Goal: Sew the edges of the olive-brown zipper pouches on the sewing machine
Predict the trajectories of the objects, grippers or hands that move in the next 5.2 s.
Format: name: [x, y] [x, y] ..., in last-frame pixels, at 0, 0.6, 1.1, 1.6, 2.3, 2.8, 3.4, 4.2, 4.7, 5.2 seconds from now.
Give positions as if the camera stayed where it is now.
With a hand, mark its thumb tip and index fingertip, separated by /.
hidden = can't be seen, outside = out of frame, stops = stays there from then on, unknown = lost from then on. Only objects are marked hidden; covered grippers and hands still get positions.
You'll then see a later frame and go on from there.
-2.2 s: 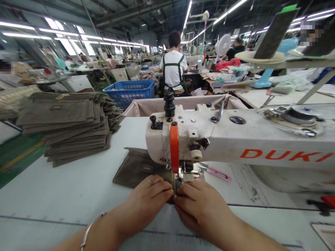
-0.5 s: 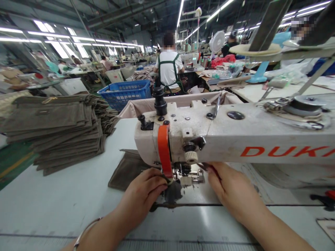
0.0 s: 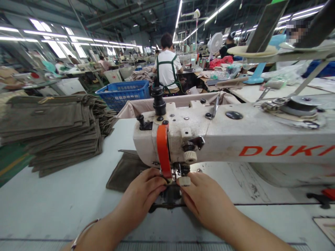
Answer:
olive-brown zipper pouch: [138, 175] [137, 175] [138, 175] [137, 175] [138, 173] [139, 173] [139, 171] [139, 161] stops
pink thread snips: hidden hidden [212, 170] [231, 170] stops
left hand: [162, 185]/[170, 186] [162, 185]/[169, 186] [163, 193]/[163, 198] [164, 197]/[173, 196] [165, 195]/[175, 194] [168, 194]/[174, 194] [167, 190]/[173, 192] [164, 176]/[171, 179] [163, 171]/[170, 174] [162, 169]/[167, 171]
right hand: [184, 190]/[179, 191] [182, 190]/[177, 192] [216, 173]/[208, 168] [181, 204]/[174, 204] [184, 204]/[171, 200] [183, 205]/[171, 199] [187, 204]/[173, 197] [181, 193]/[171, 182] stops

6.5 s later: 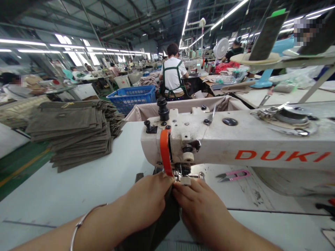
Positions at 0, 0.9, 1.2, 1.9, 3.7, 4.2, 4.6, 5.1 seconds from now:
olive-brown zipper pouch: [156, 216] [153, 210] [148, 205] [152, 208] [151, 195] [153, 177] [152, 166] [152, 159]
left hand: [160, 193]/[175, 187] [157, 177]/[159, 182] [144, 187]/[139, 185] [124, 246]/[127, 222] [164, 231]/[174, 236] [165, 202]/[175, 207] [169, 186]/[175, 189] [167, 174]/[173, 176]
right hand: [177, 204]/[174, 197] [180, 206]/[170, 191] [180, 203]/[168, 193] [171, 238]/[177, 241] unknown

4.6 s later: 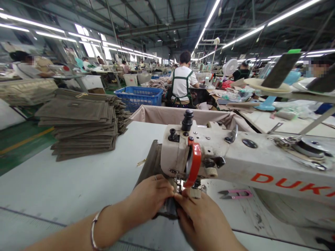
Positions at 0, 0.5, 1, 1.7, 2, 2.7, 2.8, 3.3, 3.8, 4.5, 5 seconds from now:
olive-brown zipper pouch: [155, 171] [156, 163] [155, 163] [144, 189] [144, 187] [143, 207] [142, 207] [143, 202] [147, 184] [151, 172] [149, 175]
left hand: [171, 195]/[177, 199] [169, 181]/[175, 184] [168, 180]/[174, 182] [152, 230]/[165, 208] [146, 221]/[162, 205] [165, 232]/[176, 226] [167, 234]/[178, 226] [164, 232]/[179, 224] [170, 207]/[181, 201] [169, 193]/[173, 194] [171, 194]/[176, 196]
right hand: [182, 208]/[173, 198] [183, 203]/[175, 193] [184, 202]/[175, 193] [184, 207]/[175, 202] [185, 208]/[175, 203] [187, 217]/[175, 212] [186, 219]/[175, 214] [184, 219]/[173, 216] [188, 208]/[174, 200] [190, 194]/[192, 202] [184, 201]/[177, 202]

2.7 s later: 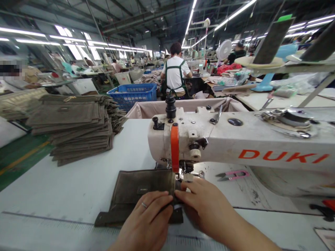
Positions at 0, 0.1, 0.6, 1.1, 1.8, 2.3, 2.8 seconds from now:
olive-brown zipper pouch: [143, 197] [143, 197] [143, 193] [146, 177] [149, 165] [147, 168] [149, 163]
left hand: [165, 217]/[176, 210] [167, 218]/[178, 210] [165, 216]/[178, 208] [169, 195]/[179, 187] [167, 182]/[171, 183] [170, 182]/[175, 184] [170, 175]/[174, 176]
right hand: [187, 202]/[175, 198] [186, 203]/[175, 200] [184, 203]/[174, 202] [187, 194]/[174, 188] [189, 181]/[191, 188] [183, 188]/[176, 189] [183, 180]/[177, 181]

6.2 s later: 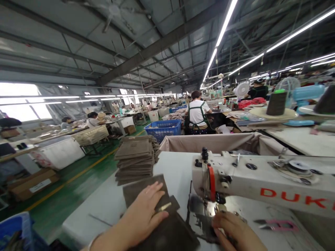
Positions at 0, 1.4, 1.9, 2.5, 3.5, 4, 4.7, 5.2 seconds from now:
olive-brown zipper pouch: hidden outside outside [180, 214] [180, 212] [179, 213] [181, 213] [181, 212]
left hand: [162, 210]/[163, 197] outside outside [201, 203]/[204, 202] [199, 211]/[209, 213] [200, 213]/[209, 214] [194, 237]/[211, 226] [192, 221]/[205, 211]
right hand: [218, 233]/[210, 233] outside outside [212, 236]/[207, 234] [209, 241]/[205, 238] [214, 244]/[207, 241] [243, 236]/[225, 228] [214, 241]/[210, 243]

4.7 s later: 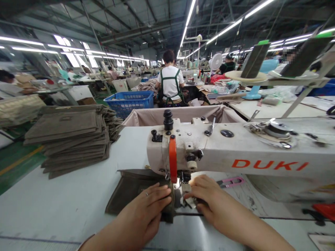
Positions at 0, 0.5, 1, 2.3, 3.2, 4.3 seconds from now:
olive-brown zipper pouch: [140, 195] [141, 194] [141, 191] [144, 186] [143, 170] [155, 222]
left hand: [155, 216]/[174, 200] [154, 200]/[168, 186] [157, 209]/[174, 201] [167, 210]/[174, 211] [169, 190]/[172, 193] [167, 199]/[176, 194]
right hand: [203, 201]/[187, 200] [176, 213]/[172, 216] unknown

